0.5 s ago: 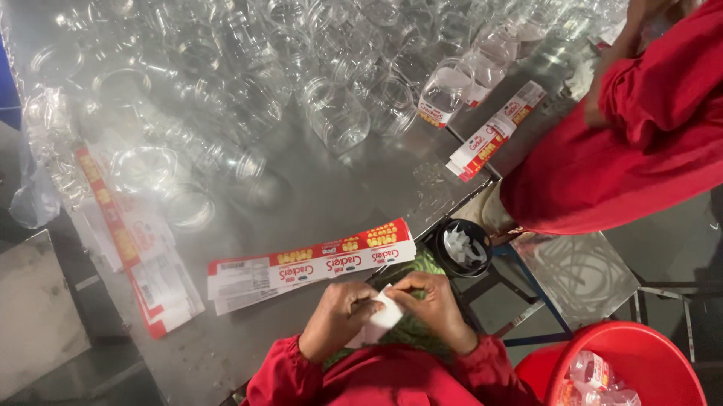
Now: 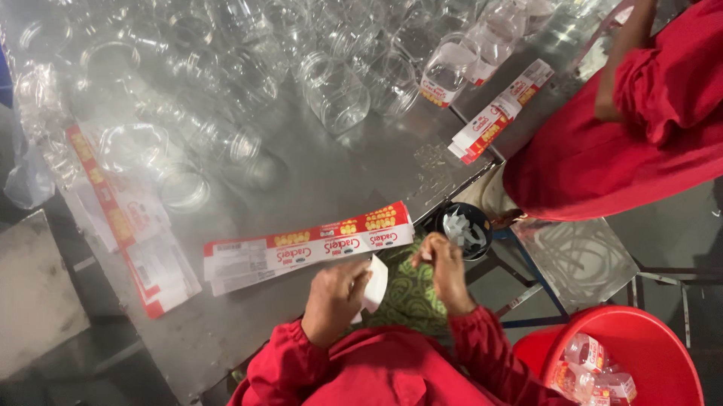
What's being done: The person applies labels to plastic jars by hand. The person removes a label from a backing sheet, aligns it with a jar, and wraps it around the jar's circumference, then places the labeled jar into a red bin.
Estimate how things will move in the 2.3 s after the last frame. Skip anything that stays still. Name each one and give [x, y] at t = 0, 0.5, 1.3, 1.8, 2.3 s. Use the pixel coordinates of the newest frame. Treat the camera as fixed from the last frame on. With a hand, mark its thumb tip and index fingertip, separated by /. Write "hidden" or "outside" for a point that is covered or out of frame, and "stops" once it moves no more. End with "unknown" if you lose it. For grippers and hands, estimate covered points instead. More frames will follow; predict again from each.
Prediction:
red and white Crackers label: [373, 286] [387, 271] [410, 265] [466, 254] [473, 251]
left hand: [367, 278]/[368, 275] [377, 266]/[376, 260] [379, 245]/[377, 230] [301, 156]/[237, 128] [225, 117]/[212, 111]
right hand: [425, 241]/[421, 255] [425, 241]/[415, 251] [429, 267]/[422, 260] [487, 257]/[482, 253] [498, 254]/[492, 251]

